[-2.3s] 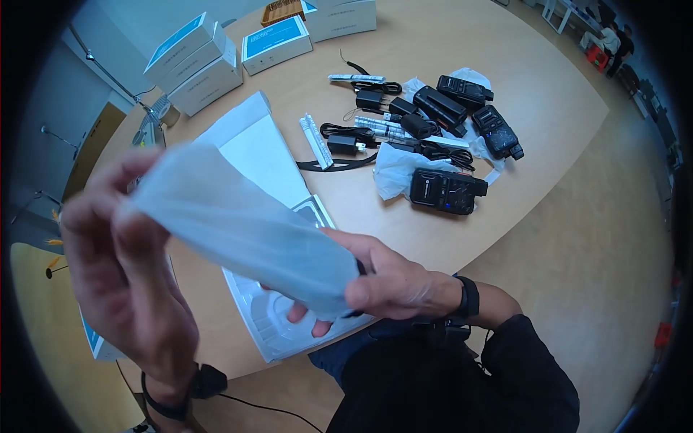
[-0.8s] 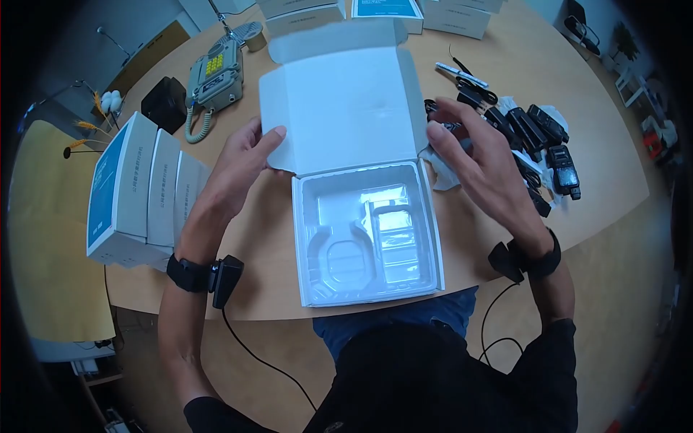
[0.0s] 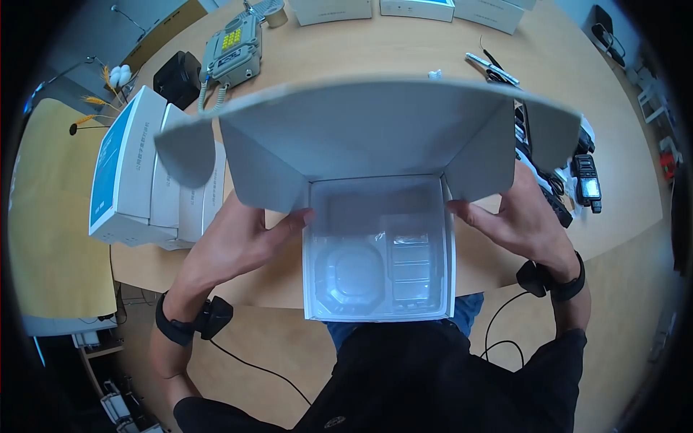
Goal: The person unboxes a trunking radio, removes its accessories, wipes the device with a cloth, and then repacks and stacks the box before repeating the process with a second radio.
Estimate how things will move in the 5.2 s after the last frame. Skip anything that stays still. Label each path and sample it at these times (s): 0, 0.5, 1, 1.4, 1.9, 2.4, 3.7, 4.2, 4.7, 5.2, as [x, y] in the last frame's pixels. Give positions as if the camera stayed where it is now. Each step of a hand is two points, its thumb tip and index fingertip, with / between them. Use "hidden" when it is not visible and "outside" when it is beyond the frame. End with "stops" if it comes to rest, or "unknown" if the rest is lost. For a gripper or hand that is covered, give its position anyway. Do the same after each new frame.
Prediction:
white and blue radio box: [379, 216] [395, 197] [395, 194] [389, 204] [391, 193] [397, 211] [387, 191] [387, 193] [386, 194] [395, 194]
left hand: [305, 215]/[302, 192] [323, 204]/[318, 176] [329, 160]/[320, 150] [320, 199]/[317, 173] [305, 146]/[302, 139] [300, 216]/[299, 193] [338, 173]/[321, 149] unknown
right hand: [459, 207]/[457, 144] [458, 145]/[457, 126] [482, 123]/[480, 118] [468, 140]/[466, 129] [478, 108]/[481, 107] [471, 192]/[472, 174] [442, 118]/[439, 105] unknown

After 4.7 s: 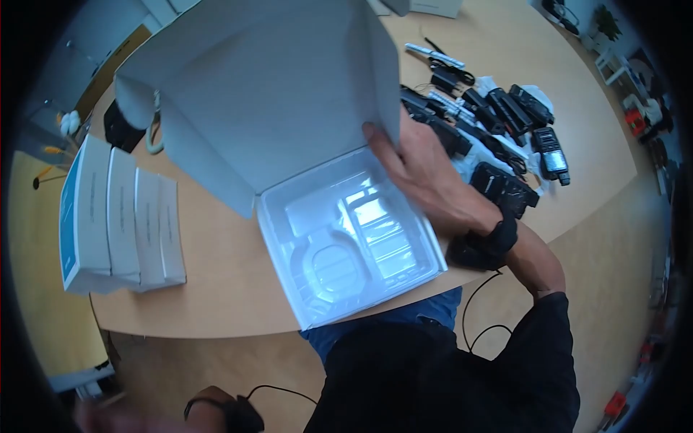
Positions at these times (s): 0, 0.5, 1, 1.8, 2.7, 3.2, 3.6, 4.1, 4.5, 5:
white and blue radio box: [334, 206] [345, 203] [341, 207] [324, 207] [326, 266] [344, 282] [343, 284] [288, 212] [294, 213] [305, 220]
left hand: [107, 419]/[68, 356] [306, 183]/[285, 161] [251, 181]/[257, 180] [208, 179]/[227, 160] [258, 310]/[248, 223] [325, 342]/[296, 278] [303, 343]/[301, 334] [166, 218]/[173, 191] [161, 237]/[166, 273] [174, 246]/[203, 265]
right hand: [367, 133]/[375, 121] [370, 152]/[377, 113] [367, 127]/[369, 105] [372, 131]/[373, 96] [395, 262]/[388, 198] [407, 340]/[391, 285] [416, 317]/[409, 313] [396, 132]/[415, 129] [403, 97]/[401, 99] [426, 127]/[396, 102]

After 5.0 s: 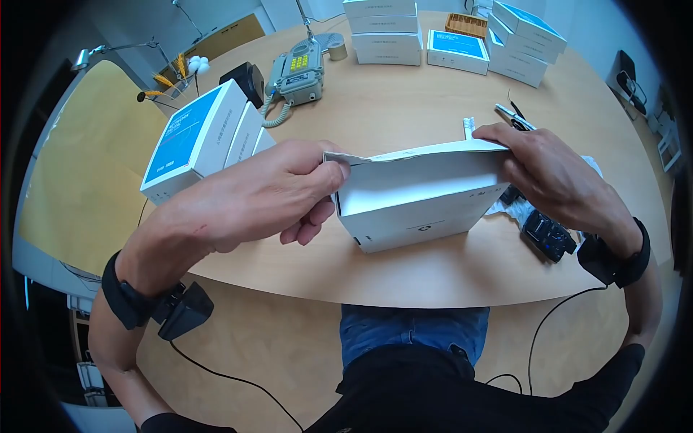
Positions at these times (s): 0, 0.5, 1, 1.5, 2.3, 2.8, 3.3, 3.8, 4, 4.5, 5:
white and blue radio box: [418, 197] [410, 194] [427, 223] [148, 89] [183, 122] stops
left hand: [349, 164]/[343, 195] [325, 169]/[338, 162] [350, 245]/[345, 195] [74, 154]/[95, 128] [105, 175]/[120, 158] [363, 106]/[356, 126] [370, 106]/[362, 127] [369, 109]/[363, 125] [369, 110]/[363, 129] [341, 94]/[322, 94] [335, 101]/[336, 125]
right hand: [506, 156]/[490, 139] [496, 170]/[476, 143] [506, 207]/[481, 172] [182, 36]/[208, 39] [241, 47]/[236, 76] [431, 112]/[429, 140] [424, 117]/[437, 139] [445, 104]/[449, 127] [448, 101]/[451, 124] [444, 97]/[452, 92] [431, 111]/[436, 127]

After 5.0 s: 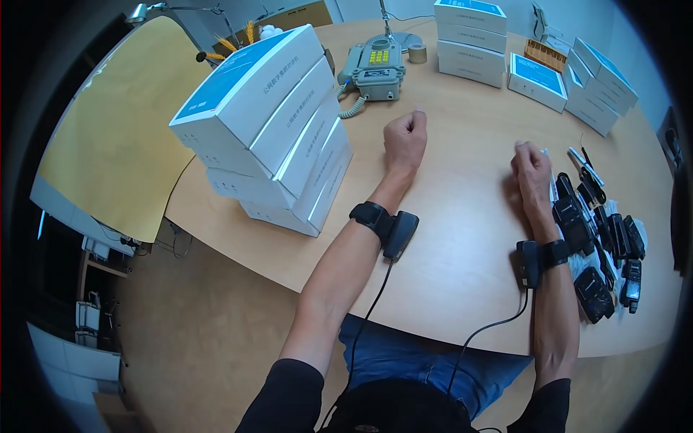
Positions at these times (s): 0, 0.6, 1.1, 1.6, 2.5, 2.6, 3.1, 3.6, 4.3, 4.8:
white and blue radio box: [247, 89] [247, 89] [247, 89] [247, 89] [398, 79] [459, 146] [508, 236] [486, 250] [485, 236] [485, 236]
antenna in white wrapper: [547, 178] [547, 178] [547, 178] [547, 178] [547, 178] [547, 178] [547, 178] [547, 178] [570, 157] [593, 134]
black wrist strap: [544, 187] [544, 187] [544, 187] [544, 187] [544, 187] [544, 187] [544, 187] [544, 187] [544, 191] [571, 150]
left hand: [421, 108]/[417, 133] [425, 114]/[418, 140] [424, 115]/[416, 140] [483, 152]/[473, 150] [376, 151]/[360, 64] [420, 215]/[455, 152] [464, 255]/[489, 237] [487, 169]/[501, 126] [476, 213]/[495, 195] [508, 170]/[505, 136]
right hand: [515, 143]/[516, 161] [509, 145]/[514, 166] [512, 146]/[516, 171] [502, 147]/[505, 174] [492, 116]/[471, 110] [539, 186]/[511, 164] [572, 321]/[599, 269] [471, 325]/[495, 292] [537, 184]/[547, 170] [580, 119]/[575, 124]

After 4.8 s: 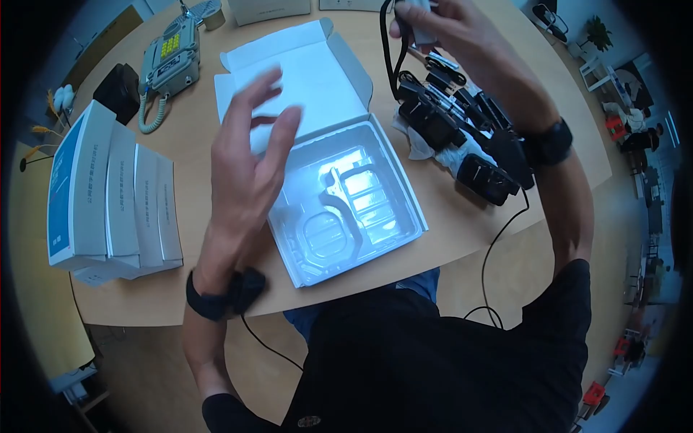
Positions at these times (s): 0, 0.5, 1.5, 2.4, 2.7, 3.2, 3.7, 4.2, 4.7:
antenna in white wrapper: [419, 22] [426, 56] hidden hidden [311, 174] stops
black wrist strap: [392, 49] [346, 128] [365, 131] [378, 141] stops
coiled black USB cable: [412, 81] [412, 81] [412, 81] [412, 81] [402, 66] [350, 99] [323, 152] stops
black power adapter: [409, 92] [409, 92] [409, 92] [409, 92] [406, 76] [375, 97] [364, 174] [326, 209] [336, 222]
left hand: [305, 111]/[292, 72] [293, 148]/[295, 143] [368, 174]/[361, 146] [374, 143]/[378, 130] [351, 110]/[355, 100] [347, 98]/[358, 94] [273, 152]/[281, 133] [342, 268]/[344, 234] [347, 261]/[356, 222]
right hand: [393, 11]/[390, 19] [410, 60]/[410, 79] [499, 142]/[498, 137] [418, 83]/[425, 69] [396, 77]/[401, 54] [364, 83]/[353, 58] [352, 185]/[338, 162] [419, 216]/[406, 189] [415, 132]/[425, 97]

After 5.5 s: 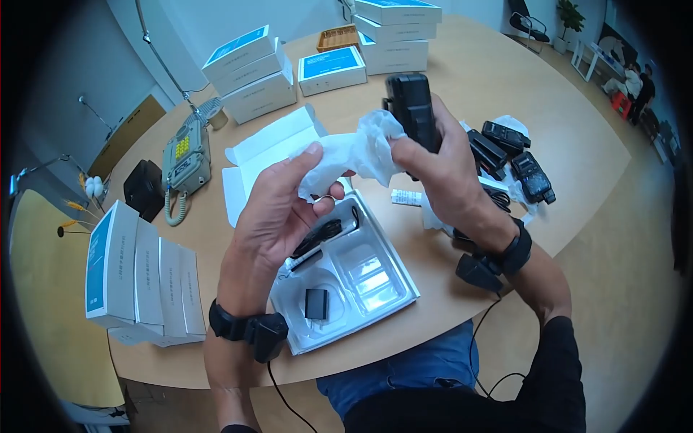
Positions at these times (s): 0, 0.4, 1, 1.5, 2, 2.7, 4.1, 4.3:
black handheld radio: [414, 117] [394, 150] [348, 205] [349, 212] [346, 233] [353, 217] [371, 195] [357, 217]
translucent white protective sleeve: [352, 154] [264, 118] [334, 142] [320, 149] [322, 159] [343, 156] [315, 168] [304, 203]
left hand: [306, 134]/[331, 146] [225, 130]/[256, 151] [284, 142]/[316, 181] [292, 152]/[301, 188] [289, 151]/[297, 190] [315, 174]/[312, 153] [324, 229]/[326, 209] [323, 261]/[332, 233]
right hand: [385, 139]/[391, 107] [411, 127]/[375, 137] [339, 245]/[335, 164] [343, 245]/[340, 163] [355, 273]/[336, 148] [351, 249]/[346, 183] [346, 225]/[351, 134] [350, 247]/[322, 168]

